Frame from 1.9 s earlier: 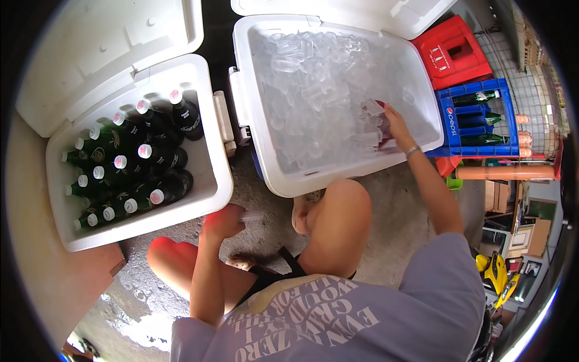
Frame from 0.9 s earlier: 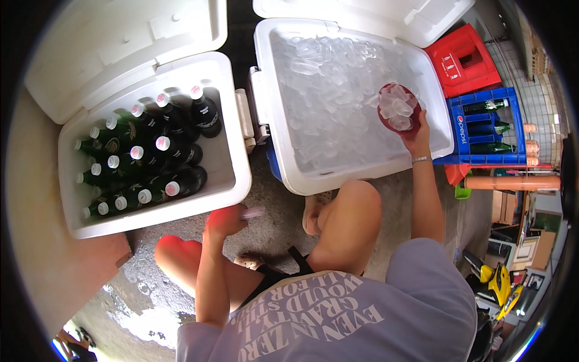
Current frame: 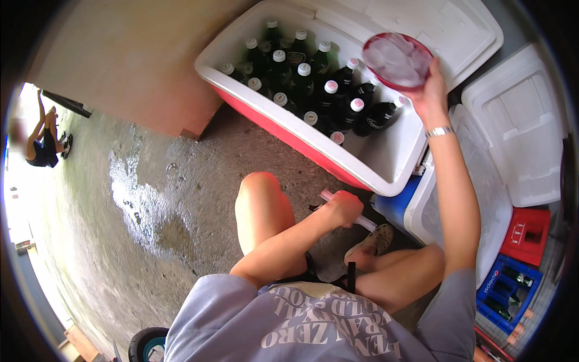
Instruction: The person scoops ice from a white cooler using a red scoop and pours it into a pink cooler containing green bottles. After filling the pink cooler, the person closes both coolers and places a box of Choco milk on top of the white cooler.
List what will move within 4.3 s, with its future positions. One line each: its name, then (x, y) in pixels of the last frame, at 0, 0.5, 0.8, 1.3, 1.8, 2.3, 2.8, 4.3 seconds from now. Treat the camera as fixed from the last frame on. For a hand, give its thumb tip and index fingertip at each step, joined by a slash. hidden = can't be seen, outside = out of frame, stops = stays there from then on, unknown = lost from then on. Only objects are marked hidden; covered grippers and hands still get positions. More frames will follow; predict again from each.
red plastic bowl scoop: (398, 62) (354, 48) (347, 37) (333, 45) (303, 42) (461, 79) (477, 243) (460, 239)
slim pink plastic packet: (349, 210) (355, 211) (355, 210) (356, 210) (356, 208) (341, 206) (328, 209) (332, 206)
left hand: (344, 220)/(347, 216) (350, 221)/(353, 217) (350, 219)/(353, 216) (351, 219)/(355, 216) (351, 218)/(354, 215) (339, 216)/(341, 213) (324, 216)/(326, 211) (330, 210)/(333, 206)
right hand: (435, 58)/(415, 51) (382, 28)/(374, 35) (366, 13)/(368, 20) (352, 21)/(353, 26) (298, 28)/(314, 18) (494, 76)/(489, 66) (486, 235)/(490, 242) (473, 230)/(462, 229)

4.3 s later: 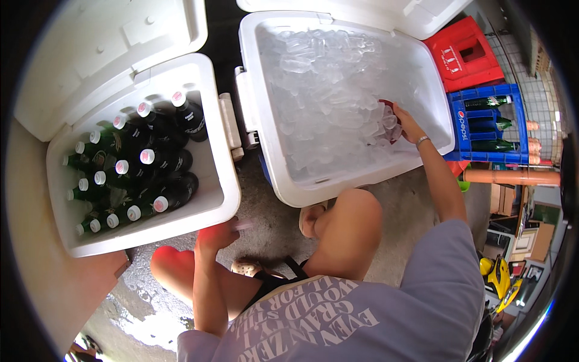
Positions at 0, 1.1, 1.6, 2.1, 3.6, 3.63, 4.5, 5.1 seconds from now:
red plastic bowl scoop: (390, 121) (399, 78) (158, 75) (120, 96) (419, 127) (420, 124) (393, 124) (386, 119)
left hand: (235, 232)/(235, 224) (235, 236)/(235, 230) (245, 234)/(245, 228) (248, 234)/(249, 229) (229, 243)/(229, 238) (229, 244)/(228, 238) (237, 233)/(236, 226) (238, 228)/(238, 220)
right hand: (395, 103)/(383, 109) (428, 82)/(414, 72) (172, 27)/(167, 36) (118, 61)/(128, 63) (422, 109)/(431, 111) (423, 107)/(433, 108) (396, 106)/(396, 106) (393, 101)/(389, 103)

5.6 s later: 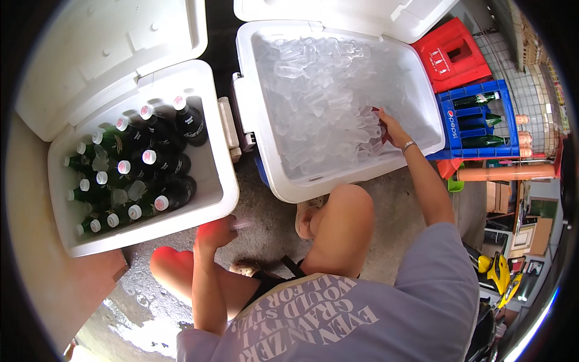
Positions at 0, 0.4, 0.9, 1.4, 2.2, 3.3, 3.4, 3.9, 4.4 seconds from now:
red plastic bowl scoop: (380, 126) (390, 112) (376, 71) (171, 78) (147, 96) (416, 76) (420, 107) (390, 118) (385, 123)
right hand: (380, 110)/(370, 120) (413, 104)/(396, 102) (408, 69)/(390, 62) (192, 33)/(180, 43) (140, 61)/(151, 63) (427, 60)/(432, 56) (426, 91)/(434, 91) (389, 102)/(393, 103) (384, 110)/(389, 105)

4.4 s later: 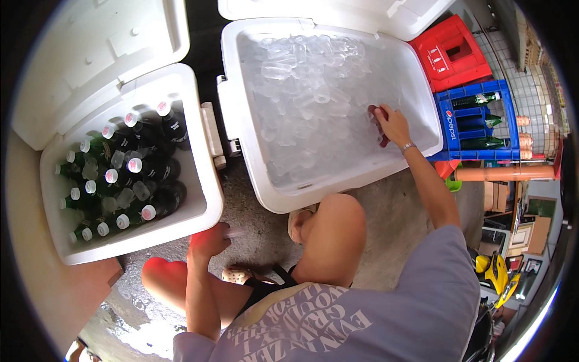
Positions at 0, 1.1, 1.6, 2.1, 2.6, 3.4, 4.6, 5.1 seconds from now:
red plastic bowl scoop: (379, 125) (374, 120) (388, 111) (371, 81) (221, 99) (207, 115) (160, 84) (190, 91)
slim pink plastic packet: (223, 234) (223, 229) (216, 234) (221, 230) (221, 232) (222, 229) (224, 219) (216, 220)
left hand: (227, 241)/(226, 234) (226, 237)/(225, 230) (222, 241)/(221, 234) (226, 238)/(225, 232) (226, 238)/(226, 234) (228, 235)/(226, 230) (231, 229)/(229, 222) (222, 232)/(221, 225)
right hand: (379, 111)/(384, 106) (382, 102)/(369, 104) (411, 109)/(396, 103) (408, 82)/(387, 72) (254, 55)/(237, 62) (211, 72)/(216, 71) (155, 62)/(166, 32) (206, 65)/(213, 53)

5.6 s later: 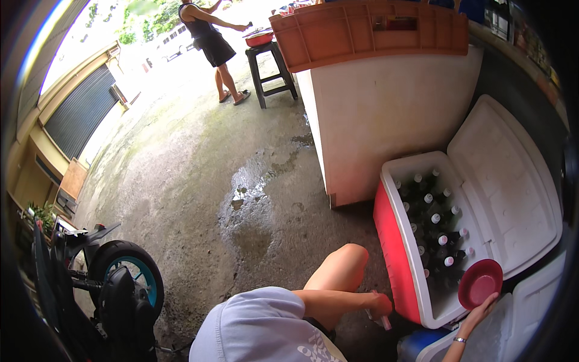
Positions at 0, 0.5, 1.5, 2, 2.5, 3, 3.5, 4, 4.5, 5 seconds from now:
red plastic bowl scoop: (480, 284) (479, 285) hidden hidden (495, 340) outside hidden hidden outside hidden
slim pink plastic packet: (382, 312) (384, 315) (374, 318) (366, 319) (372, 316) stops
left hand: (373, 318)/(378, 315) (375, 319)/(378, 317) (364, 321)/(368, 319) (362, 322)/(365, 320) (368, 322)/(370, 319) stops

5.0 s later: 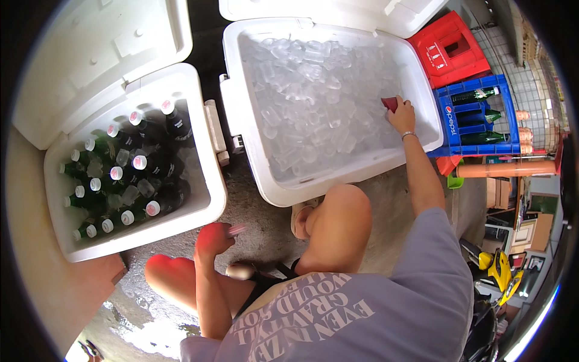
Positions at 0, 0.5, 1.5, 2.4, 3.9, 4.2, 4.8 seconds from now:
red plastic bowl scoop: (391, 105) (377, 100) (370, 102) hidden (220, 112) (205, 85) (133, 92)
slim pink plastic packet: (226, 233) (235, 229) (237, 215) (240, 210) (238, 229) stops
left hand: (231, 240)/(229, 234) (237, 235)/(236, 230) (243, 221)/(240, 214) (252, 220)/(248, 213) (243, 234)/(242, 231) stops
right hand: (394, 109)/(401, 96) (378, 94)/(381, 89) (372, 93)/(359, 90) (388, 104)/(378, 106) (226, 63)/(226, 69) (212, 33)/(210, 44) (120, 52)/(138, 56)

